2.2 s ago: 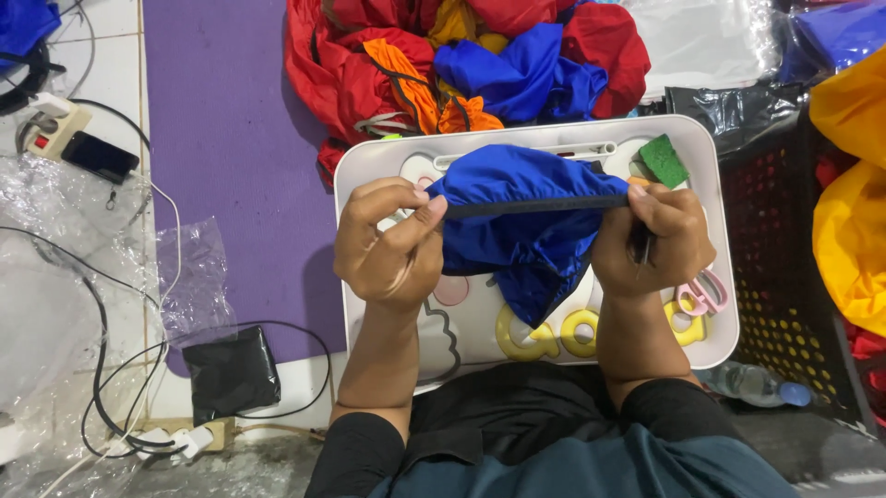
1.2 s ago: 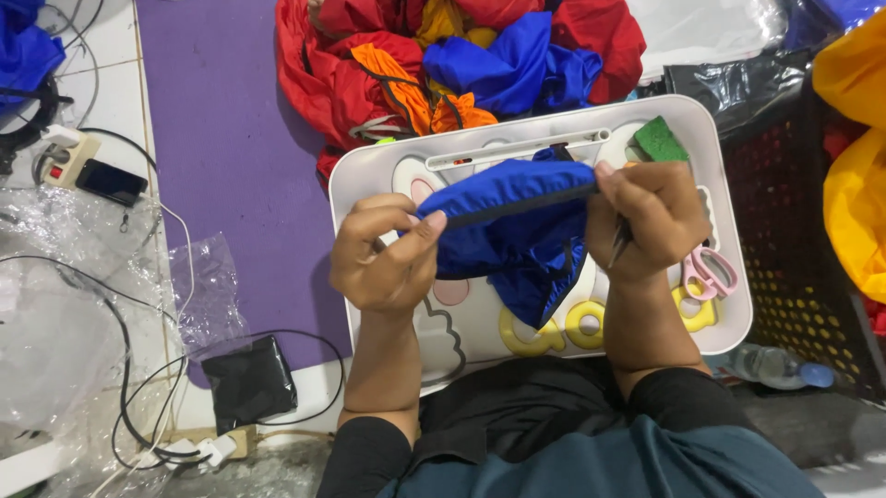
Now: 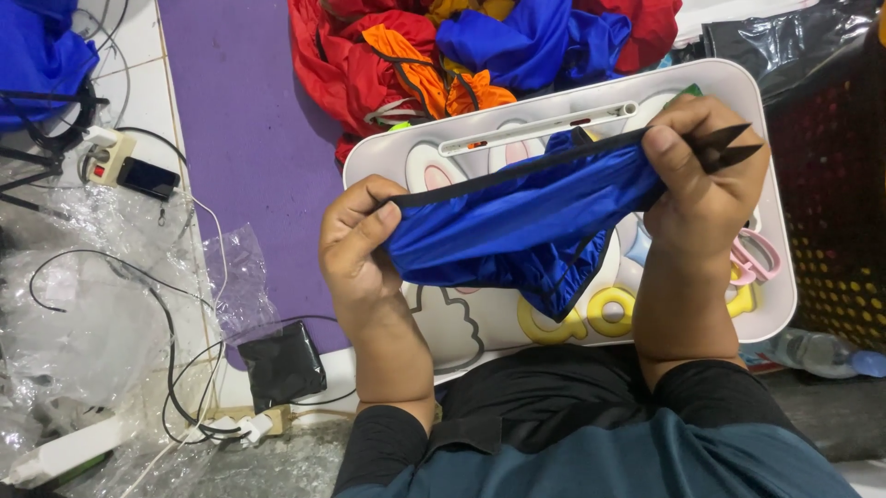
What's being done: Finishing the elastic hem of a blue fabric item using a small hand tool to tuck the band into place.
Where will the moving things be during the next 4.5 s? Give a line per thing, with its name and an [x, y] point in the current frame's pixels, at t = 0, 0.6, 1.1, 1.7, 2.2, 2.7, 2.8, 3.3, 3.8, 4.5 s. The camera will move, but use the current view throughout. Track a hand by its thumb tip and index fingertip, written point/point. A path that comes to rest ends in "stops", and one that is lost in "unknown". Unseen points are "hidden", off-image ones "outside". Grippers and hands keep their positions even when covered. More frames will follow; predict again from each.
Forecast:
blue fabric cover with black elastic hem: [526, 219] [516, 214] [519, 226] [522, 220] [517, 210] [523, 217] [521, 218] [520, 214] [525, 215] [517, 194]
small black thread snips: [720, 149] [662, 155] [576, 242] [602, 242] [644, 221] [661, 157] [659, 153] [672, 142] [625, 168] [605, 212]
left hand: [387, 214]/[404, 205] [412, 193]/[433, 177] [478, 181]/[484, 181] [439, 179]/[449, 202] [438, 189]/[425, 163] [418, 192]/[429, 202] [412, 192]/[426, 202] [397, 189]/[408, 195] [472, 183]/[466, 170] [443, 170]/[449, 189]
right hand: [656, 137]/[655, 142] [603, 115]/[619, 112] [544, 169]/[546, 184] [598, 152]/[591, 175] [612, 146]/[615, 144] [606, 154]/[608, 146] [605, 156]/[607, 145] [617, 139]/[624, 129] [572, 150]/[580, 139] [594, 151]/[596, 156]

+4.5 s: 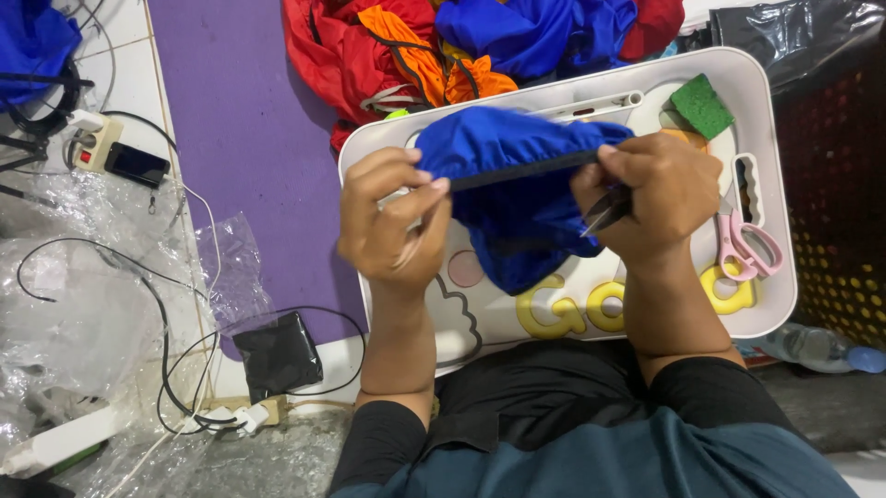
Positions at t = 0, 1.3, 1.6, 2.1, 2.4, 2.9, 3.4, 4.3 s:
blue fabric cover with black elastic hem: [518, 190] [488, 197] [490, 195] [486, 179] [487, 177] [476, 188] [450, 160] [434, 182]
small black thread snips: [608, 209] [530, 238] [544, 235] [539, 233] [536, 230] [554, 194] [550, 195] [588, 203]
left hand: [441, 165]/[448, 184] [465, 176]/[466, 203] [490, 233]/[477, 204] [510, 392]/[514, 409] [562, 441]/[554, 458] [515, 309]/[530, 326] [422, 184]/[452, 179] [373, 206]/[373, 202]
right hand: [597, 146]/[599, 151] [515, 181]/[509, 181] [523, 166]/[518, 175] [528, 150]/[518, 167] [524, 172]/[525, 161] [527, 162]/[540, 147] [521, 144]/[512, 143] [536, 146]/[540, 171]

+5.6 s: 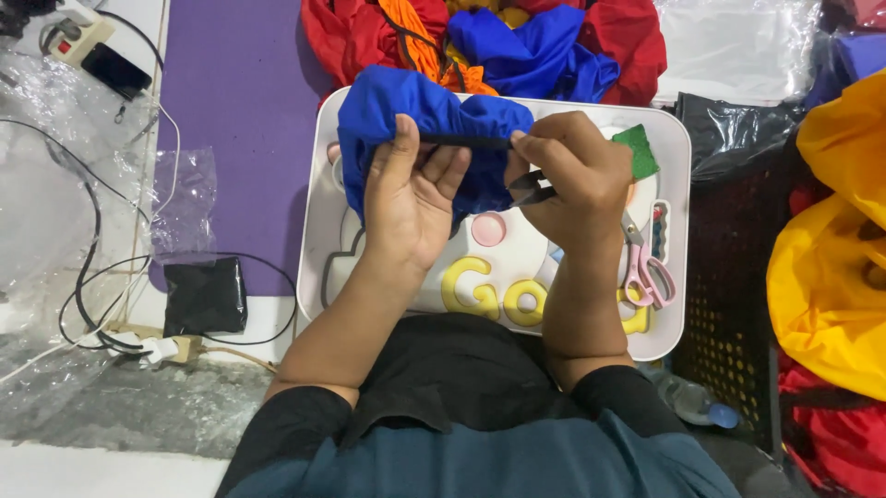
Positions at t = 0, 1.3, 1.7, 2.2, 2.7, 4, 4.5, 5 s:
blue fabric cover with black elastic hem: [429, 127] [440, 152] [426, 152] [376, 153] [367, 153] [345, 162] [391, 171] [437, 194]
small black thread snips: [532, 188] [640, 157] [617, 142] [556, 125] [463, 147] [454, 156] [497, 168] [526, 157]
left hand: [399, 120]/[409, 143] [342, 138]/[390, 129] [361, 141]/[384, 141] [381, 144]/[393, 134] [388, 143]/[398, 142] [402, 157]/[409, 150] [412, 159]/[433, 166] [436, 170]/[414, 123]
right hand: [520, 126]/[511, 148] [604, 109]/[609, 104] [579, 99]/[582, 102] [536, 150]/[553, 97] [455, 157]/[457, 121] [452, 163]/[453, 139] [465, 146]/[465, 144] [500, 149]/[493, 134]

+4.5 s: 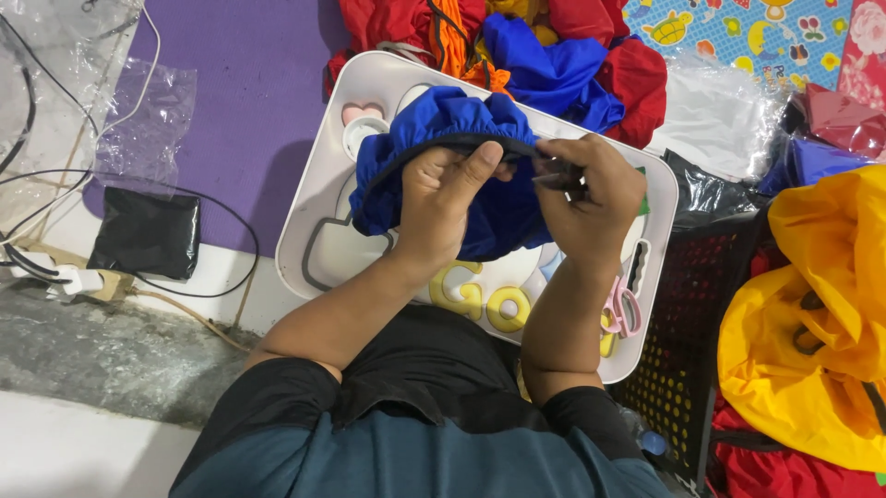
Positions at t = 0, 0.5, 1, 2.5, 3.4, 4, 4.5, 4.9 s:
blue fabric cover with black elastic hem: [457, 152] [497, 187] [484, 199] [505, 223] [500, 212] [488, 178] stops
small black thread snips: [561, 176] [588, 173] [558, 185] [594, 165] [555, 182] [544, 179] stops
left hand: [495, 145]/[506, 158] [508, 163]/[516, 109] [497, 148]/[513, 134] [497, 164]/[507, 179] [502, 162]/[513, 178] [493, 150]/[506, 166] stops
right hand: [532, 147]/[537, 145] [560, 159]/[565, 142] [527, 151]/[531, 141] [581, 177]/[595, 143] [538, 187]/[549, 161] [524, 182]/[541, 159] [523, 179]/[536, 161] [524, 183]/[544, 159]

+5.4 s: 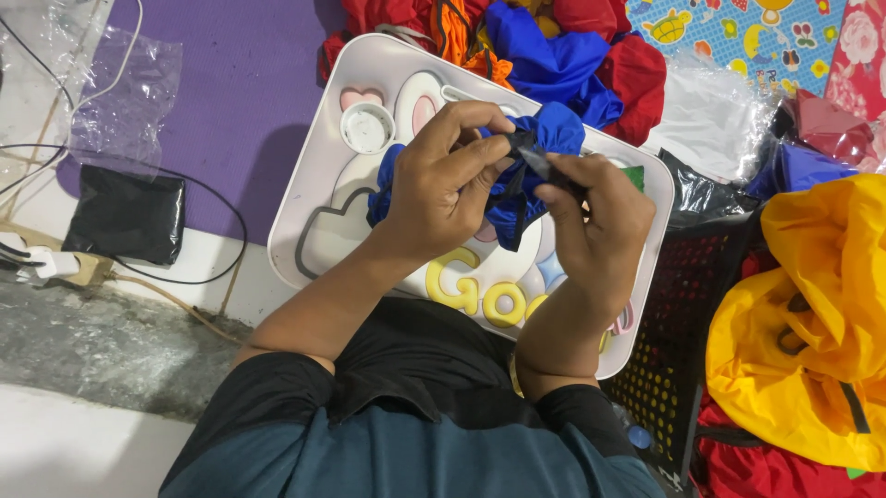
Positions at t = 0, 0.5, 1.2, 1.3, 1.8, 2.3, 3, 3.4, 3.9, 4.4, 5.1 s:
blue fabric cover with black elastic hem: [498, 180] [505, 200] [492, 209] [495, 210] [517, 180] [517, 202] [504, 215] [505, 194] [520, 181] [518, 167] [502, 174]
small black thread snips: [551, 172] [615, 167] [567, 198] [560, 190] [596, 222] [593, 226] [575, 215] [597, 196] [615, 215] [652, 221] [583, 215]
left hand: [504, 144]/[519, 159] [514, 165]/[516, 162] [518, 160]/[530, 173] [519, 160]/[525, 180] [487, 132]/[482, 162] [510, 152]/[517, 178] [525, 176]/[535, 161] [487, 138]/[489, 133] [474, 142]/[478, 144] [420, 137]/[421, 156] [488, 141]/[493, 156]
right hand: [540, 177]/[552, 156] [590, 158]/[596, 154] [513, 167]/[536, 149] [531, 154]/[539, 161] [604, 149]/[590, 172] [595, 148]/[582, 174] [558, 149]/[553, 160] [535, 197]/[570, 149] [598, 147]/[607, 164] [635, 151]/[641, 178] [515, 199]/[554, 170]

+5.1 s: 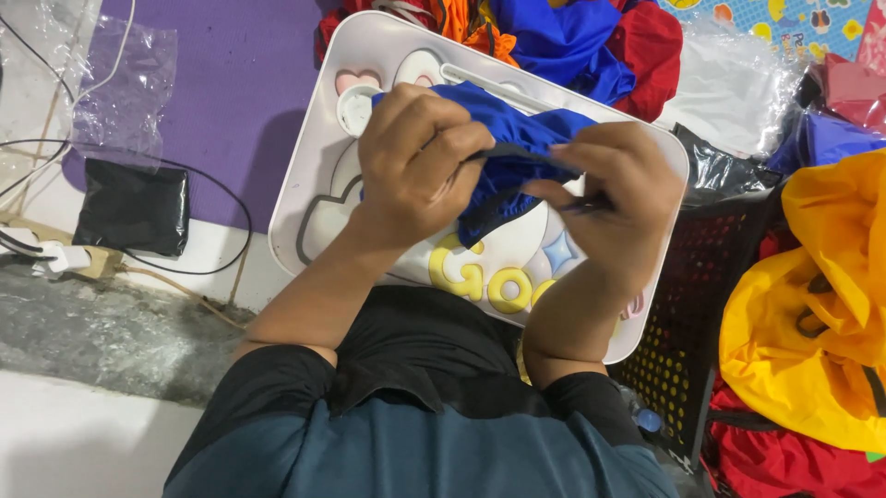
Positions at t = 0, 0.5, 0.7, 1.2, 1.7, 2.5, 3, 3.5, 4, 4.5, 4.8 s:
blue fabric cover with black elastic hem: [501, 159] [519, 149] [514, 153] [549, 156] [596, 170] [617, 171] [634, 158] [619, 168] [594, 174] [614, 176] [629, 183]
small black thread snips: [588, 201] [645, 181] [662, 177] [742, 193] [737, 198] [669, 232] [712, 228] [726, 211] [704, 206] [652, 232] [647, 240]
left hand: [485, 124]/[488, 141] [440, 122]/[449, 141] [451, 111]/[454, 116] [492, 44]/[502, 59] [570, 100]/[560, 100] [577, 127]/[606, 122] [534, 91]/[577, 79] [571, 116]/[571, 118] [521, 89]/[516, 89] [610, 131]/[615, 167] [611, 110]/[622, 144]
right hand: [516, 185]/[557, 153] [633, 120]/[638, 142] [633, 134]/[647, 128] [706, 164]/[712, 165] [696, 159]/[691, 156] [675, 151]/[698, 167] [712, 153]/[734, 161] [706, 150]/[712, 154] [672, 159]/[685, 154] [628, 158]/[655, 149] [656, 157]/[652, 179]

